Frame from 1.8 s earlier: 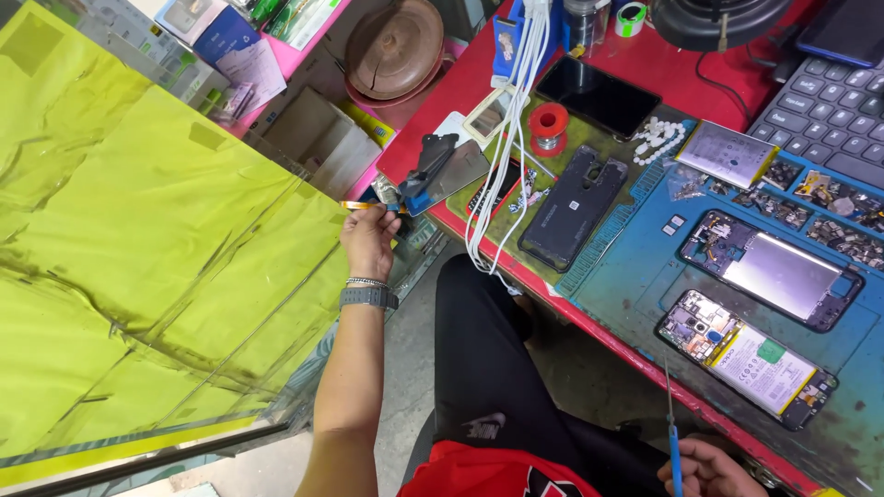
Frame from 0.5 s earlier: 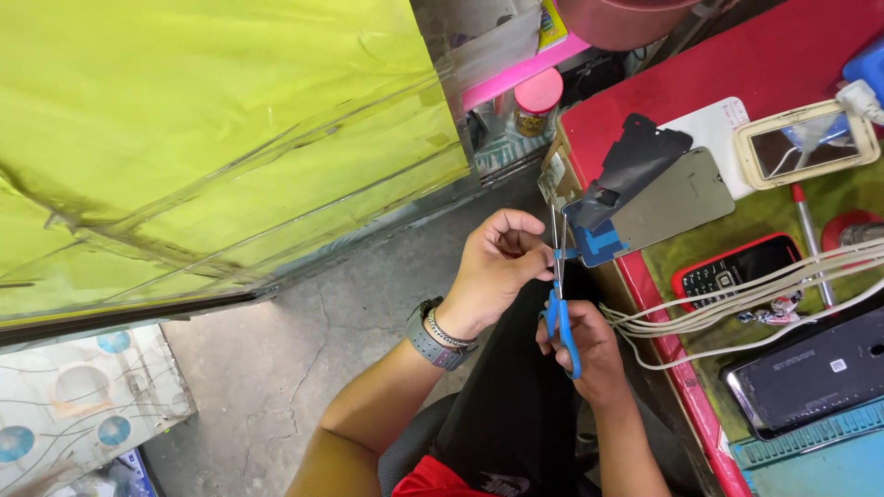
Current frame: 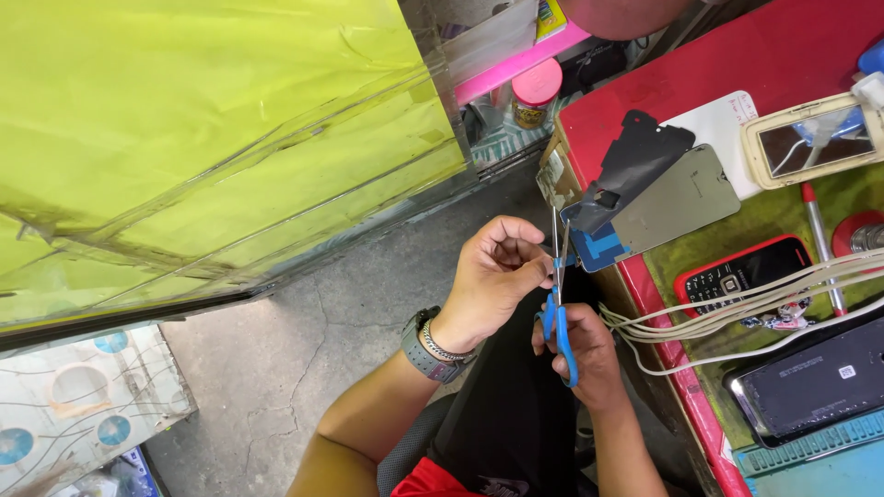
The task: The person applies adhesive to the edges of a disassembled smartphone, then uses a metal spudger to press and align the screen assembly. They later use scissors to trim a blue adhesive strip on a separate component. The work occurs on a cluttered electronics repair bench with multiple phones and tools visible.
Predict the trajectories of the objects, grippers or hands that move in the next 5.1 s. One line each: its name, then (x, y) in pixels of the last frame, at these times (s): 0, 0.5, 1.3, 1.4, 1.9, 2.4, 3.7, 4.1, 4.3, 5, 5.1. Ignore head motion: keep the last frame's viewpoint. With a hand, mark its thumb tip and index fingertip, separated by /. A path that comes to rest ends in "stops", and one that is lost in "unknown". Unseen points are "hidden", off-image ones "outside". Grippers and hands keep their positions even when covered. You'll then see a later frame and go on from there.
blue-handled scissors: (557, 298) (557, 305) (558, 306) (558, 306) (559, 307) (556, 312) stops
left hand: (550, 265)/(543, 239) (550, 267)/(541, 243) (553, 268)/(546, 242) (553, 268)/(545, 242) (557, 270)/(549, 245) (547, 278)/(548, 250) stops
right hand: (552, 362)/(546, 313) (556, 367)/(548, 319) (555, 368)/(551, 320) (553, 368)/(550, 320) (552, 371)/(558, 328) (556, 372)/(553, 328) (548, 377)/(563, 337) stops

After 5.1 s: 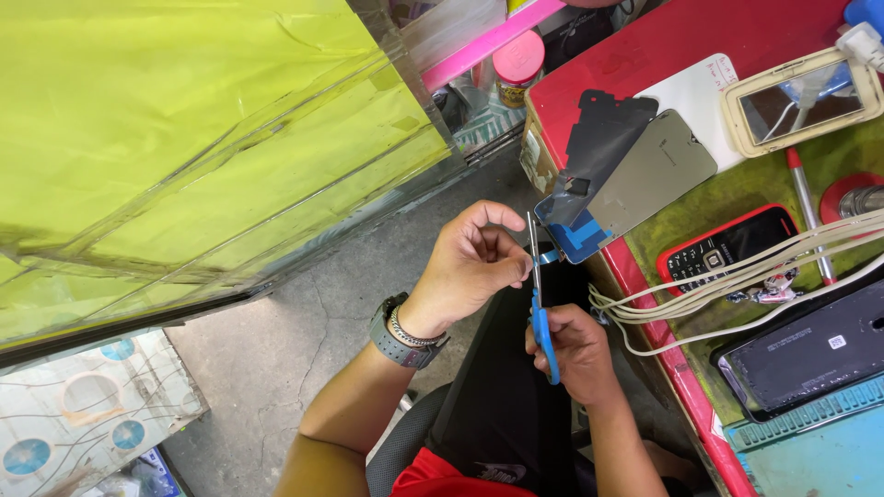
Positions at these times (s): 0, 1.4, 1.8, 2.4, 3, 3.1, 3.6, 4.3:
blue-handled scissors: (537, 301) (539, 303) (540, 301) (545, 289) (571, 288) (576, 289) (582, 301) (567, 299)
left hand: (525, 267)/(524, 228) (521, 265)/(529, 250) (524, 265)/(527, 239) (516, 234)/(515, 240) (529, 240)/(513, 239) (538, 243)/(520, 239) (558, 222)/(542, 217) (558, 204)/(544, 178)
right hand: (532, 359)/(544, 321) (542, 365)/(536, 326) (539, 362)/(534, 319) (547, 353)/(548, 314) (613, 347)/(559, 322) (620, 352)/(560, 327) (563, 354)/(581, 320) (552, 351)/(581, 314)

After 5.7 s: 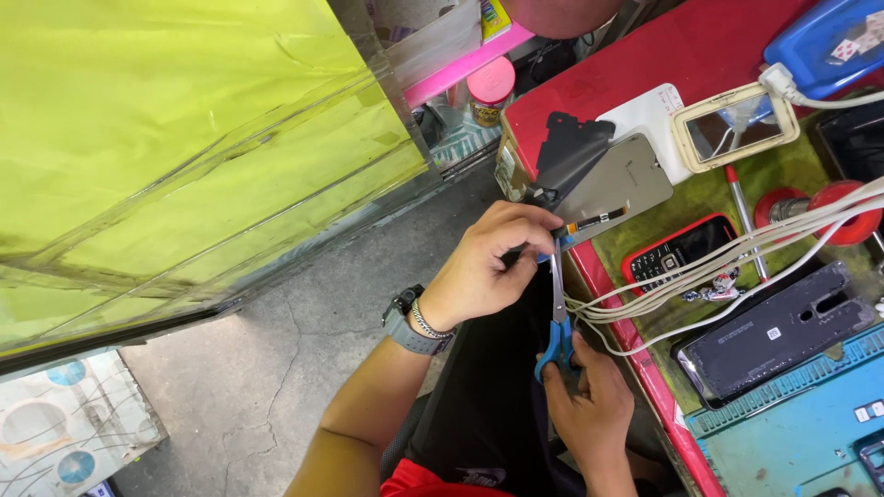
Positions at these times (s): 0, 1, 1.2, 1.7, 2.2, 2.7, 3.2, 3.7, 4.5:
blue-handled scissors: (559, 315) (571, 368) (573, 366) (574, 364) (580, 363) (576, 365) (572, 364) stops
phone screen panel with black backing and flex cable: (597, 179) (610, 216) stops
left hand: (527, 248)/(552, 248) (573, 287)/(589, 275) (577, 292)/(593, 280) (577, 291)/(592, 282) (578, 294)/(593, 280) (580, 290)/(592, 279) stops
right hand: (550, 363)/(576, 336) (563, 418)/(591, 389) (566, 414)/(593, 390) (571, 410)/(596, 390) (575, 405)/(599, 391) (569, 414)/(597, 390) (564, 412)/(591, 387) (561, 416)/(587, 391) (556, 414)/(587, 386)

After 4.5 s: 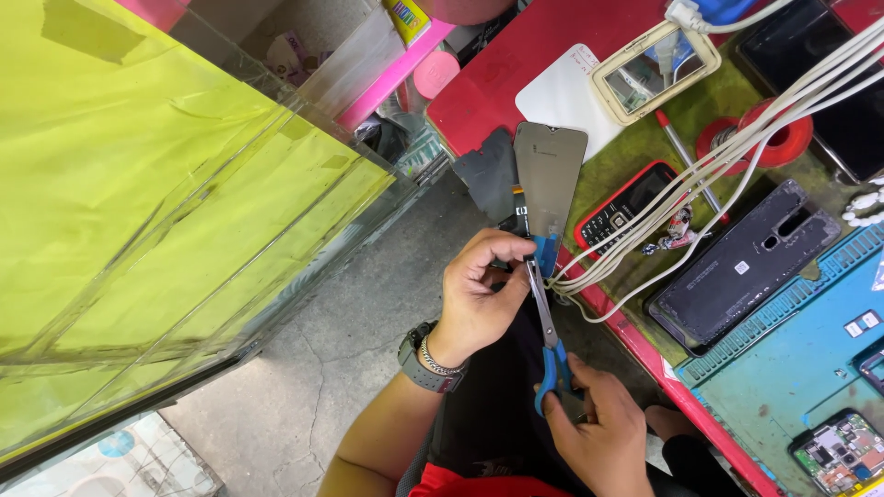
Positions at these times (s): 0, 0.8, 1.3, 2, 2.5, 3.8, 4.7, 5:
blue-handled scissors: (550, 338) (553, 341) (552, 344) (561, 332) (561, 329) stops
right hand: (547, 392)/(572, 358) (557, 395)/(577, 364) (559, 400)/(574, 365) (565, 380)/(585, 353) (567, 375)/(587, 348) (571, 371)/(589, 344) stops

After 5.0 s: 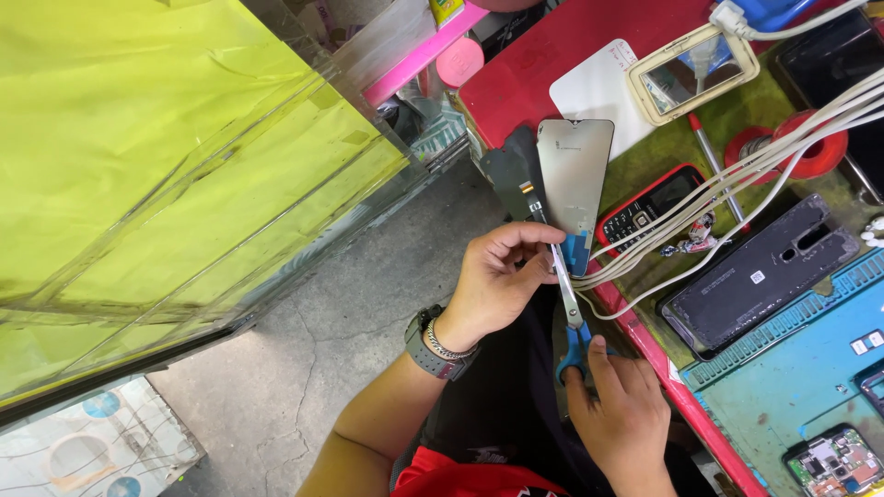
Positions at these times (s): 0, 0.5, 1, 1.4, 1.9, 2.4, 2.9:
blue-handled scissors: (573, 320) (573, 323) (571, 319) (572, 316) (575, 311) (599, 287) (593, 282)
phone screen panel with black backing and flex cable: (561, 184) (560, 180) (560, 175) (560, 170) (563, 164) (626, 137) (633, 134)
left hand: (553, 255)/(562, 239) (562, 253)/(557, 239) (558, 251)/(557, 238) (562, 245)/(560, 232) (566, 238)/(564, 227) (607, 209)/(609, 196) (598, 208)/(603, 185)
right hand: (576, 362)/(596, 341) (577, 361)/(595, 342) (578, 361)/(596, 341) (581, 356)/(597, 337) (581, 354)/(598, 332) (591, 333)/(619, 313) (587, 330)/(616, 308)

